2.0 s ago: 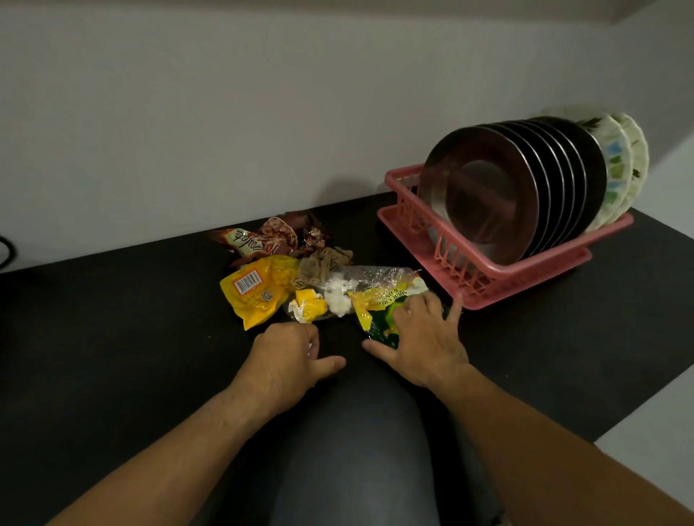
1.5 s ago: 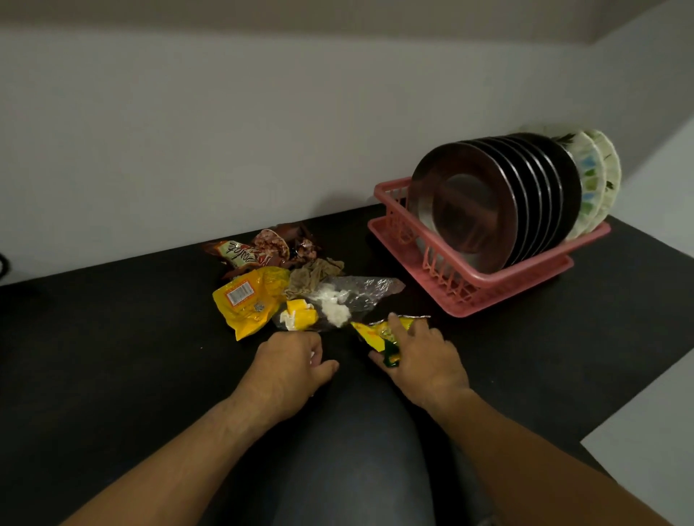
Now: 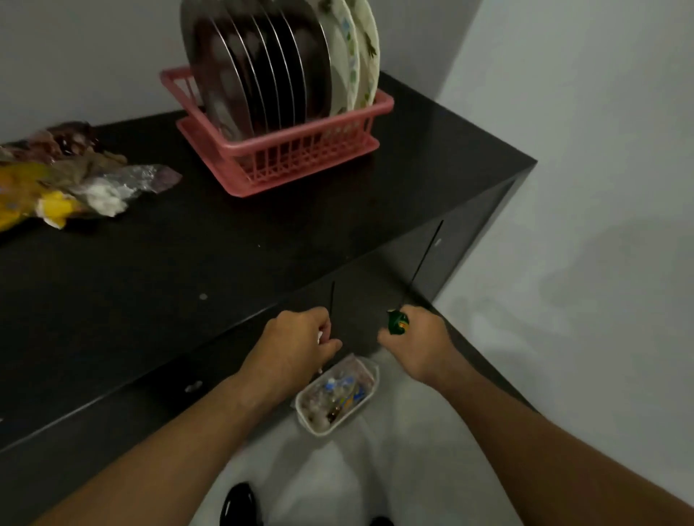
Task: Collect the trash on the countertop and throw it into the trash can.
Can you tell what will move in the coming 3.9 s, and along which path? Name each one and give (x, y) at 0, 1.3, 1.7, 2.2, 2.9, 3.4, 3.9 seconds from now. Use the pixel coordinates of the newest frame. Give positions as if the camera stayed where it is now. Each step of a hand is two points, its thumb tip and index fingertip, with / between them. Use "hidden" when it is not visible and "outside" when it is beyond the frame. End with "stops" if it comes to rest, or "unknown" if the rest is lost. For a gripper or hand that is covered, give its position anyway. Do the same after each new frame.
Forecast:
green and yellow snack wrapper: (398, 321) (341, 387) (342, 385) (337, 389) (345, 389) stops
crumpled white paper: (321, 338) (335, 393) (342, 395) (340, 398) (336, 403) stops
left hand: (342, 340)/(326, 344) (330, 399)/(331, 387) (336, 399)/(334, 398) (333, 401)/(329, 397) (334, 384)/(333, 383) (353, 358)/(343, 358) (403, 244)/(386, 246)
right hand: (379, 331)/(394, 337) (335, 370)/(346, 377) (345, 381)/(345, 384) (345, 381)/(346, 389) (347, 372)/(342, 374) (365, 350)/(362, 341) (427, 246)/(423, 228)

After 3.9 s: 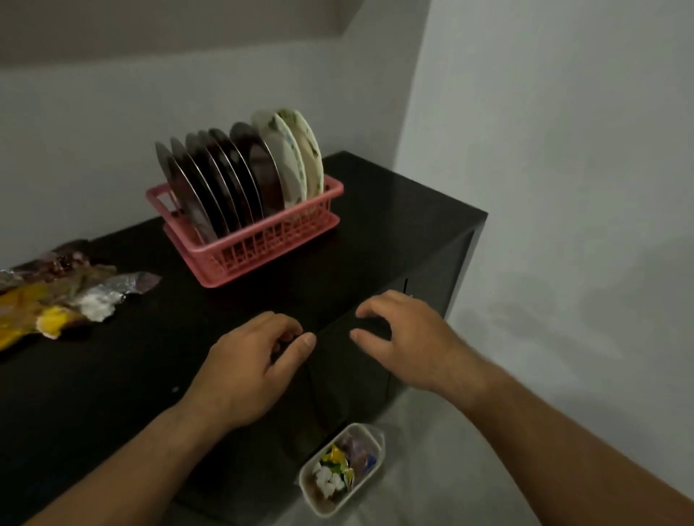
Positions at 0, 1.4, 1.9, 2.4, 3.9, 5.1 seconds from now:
clear plastic wrapper: (119, 287) (103, 307) (72, 261) (121, 295) (171, 271) (187, 316)
crumpled brown paper: (78, 282) (78, 282) (66, 223) (93, 266) hidden hidden
left hand: (312, 338)/(313, 334) (21, 300)/(31, 303) (7, 268)/(20, 273) (16, 271)/(32, 272) (125, 241)/(121, 233) (128, 324)/(136, 324)
right hand: (349, 330)/(350, 311) (102, 300)/(108, 272) (70, 261)/(88, 246) (111, 265)/(104, 255) (139, 262)/(137, 250) (169, 294)/(161, 289)

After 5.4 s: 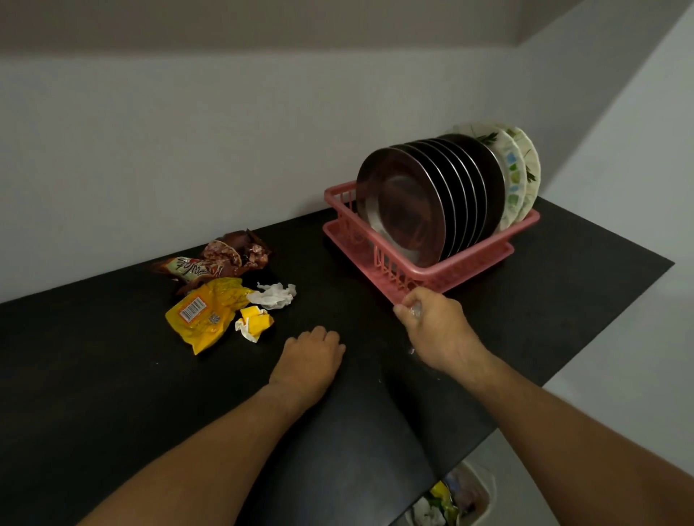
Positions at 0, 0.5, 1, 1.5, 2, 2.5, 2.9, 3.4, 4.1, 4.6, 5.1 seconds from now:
clear plastic wrapper: (416, 311) (579, 375) outside (552, 502) (481, 516) (436, 525) hidden hidden outside outside hidden
small white tissue ball: (341, 338) (434, 355) (425, 445) (420, 498) outside hidden hidden hidden hidden hidden hidden
left hand: (346, 343)/(340, 338) (457, 354)/(438, 365) (591, 453)/(582, 479) (474, 513)/(469, 522) outside (435, 518)/(432, 509) (439, 512)/(438, 507) (437, 519)/(432, 513) (482, 487)/(473, 487) outside/(629, 416) (532, 422)/(498, 383)
right hand: (395, 306)/(396, 308) (522, 364)/(511, 367) (612, 438)/(642, 468) (521, 484)/(524, 492) (419, 524)/(412, 507) (427, 516)/(425, 509) (457, 493)/(452, 497) (465, 487)/(459, 483) (490, 470)/(481, 456) (659, 415)/(628, 385) (539, 398)/(517, 368)

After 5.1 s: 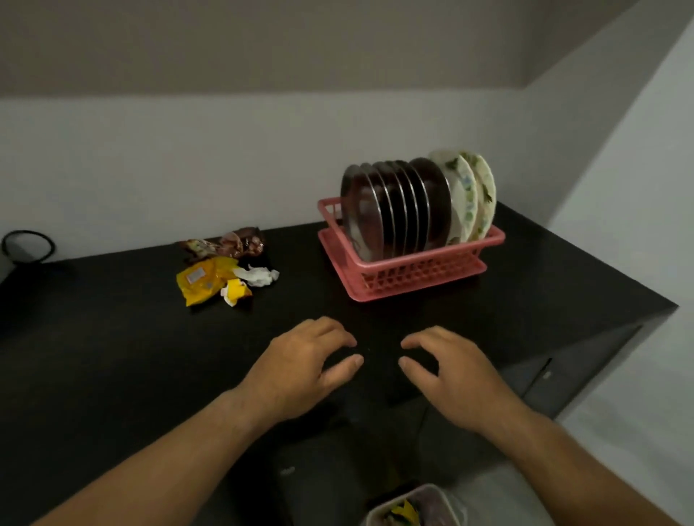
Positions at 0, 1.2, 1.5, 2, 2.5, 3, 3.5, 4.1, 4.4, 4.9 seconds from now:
crumpled white tissue: (257, 275) (257, 275) (268, 279) hidden hidden hidden hidden (466, 447) (428, 482) (396, 513)
small yellow and white wrapper: (235, 291) (240, 312) (260, 313) (265, 305) (264, 291) (297, 301) (381, 353) (541, 489) outside outside
yellow snack bag with barcode: (204, 279) (204, 279) (204, 279) (201, 284) (239, 296) (247, 310) (308, 354) (438, 511) outside outside
left hand: (362, 359)/(363, 338) (233, 267)/(239, 258) (267, 283)/(277, 268) (239, 254)/(233, 262) (232, 296)/(227, 284) (244, 284)/(265, 264) (345, 302)/(325, 323) (489, 443)/(485, 428) (473, 472)/(465, 489) (397, 521)/(401, 489)
right hand: (397, 358)/(393, 336) (226, 312)/(243, 302) (245, 312)/(260, 304) (250, 310)/(256, 305) (245, 291)/(258, 295) (284, 318)/(294, 285) (360, 367)/(380, 335) (521, 502)/(532, 482) outside outside/(424, 517)

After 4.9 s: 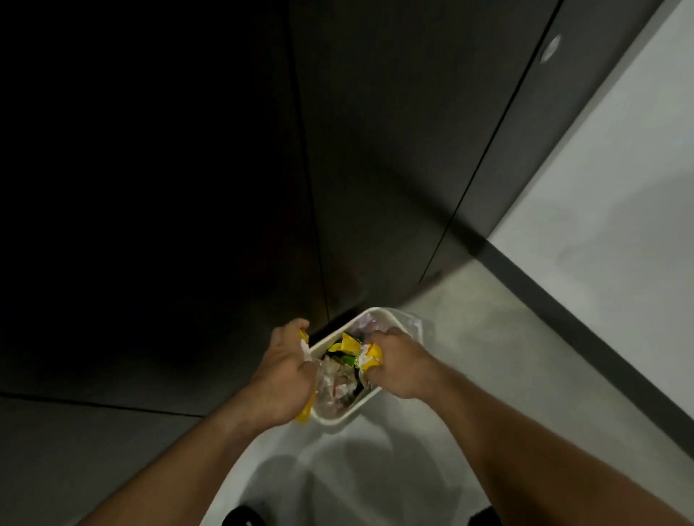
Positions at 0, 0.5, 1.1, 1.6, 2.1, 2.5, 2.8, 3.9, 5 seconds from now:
crumpled white tissue: (306, 349) (328, 360) (356, 368) (363, 364) stops
small yellow and white wrapper: (370, 356) (340, 370) hidden hidden hidden hidden hidden hidden hidden
yellow snack bag with barcode: (306, 396) (330, 370) (356, 378) (354, 374) (352, 365) stops
left hand: (310, 360)/(314, 316) (324, 361)/(329, 320) (351, 368)/(351, 347) (347, 372)/(342, 351) (339, 326)/(335, 324) unknown
right hand: (366, 370)/(361, 344) (342, 385)/(338, 369) (383, 349)/(374, 339) (375, 354)/(366, 356) (383, 317)/(375, 300) unknown

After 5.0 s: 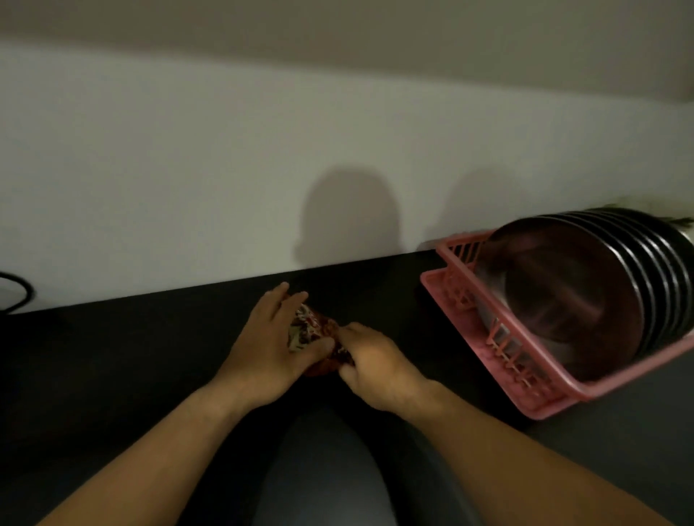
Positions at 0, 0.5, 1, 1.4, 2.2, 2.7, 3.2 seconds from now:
brown snack wrapper: (317, 338) (450, 397) (670, 469) outside outside outside outside
left hand: (332, 341)/(309, 288) (509, 431)/(482, 350) outside outside outside outside outside
right hand: (336, 362)/(324, 343) (484, 424)/(445, 378) outside outside outside outside outside

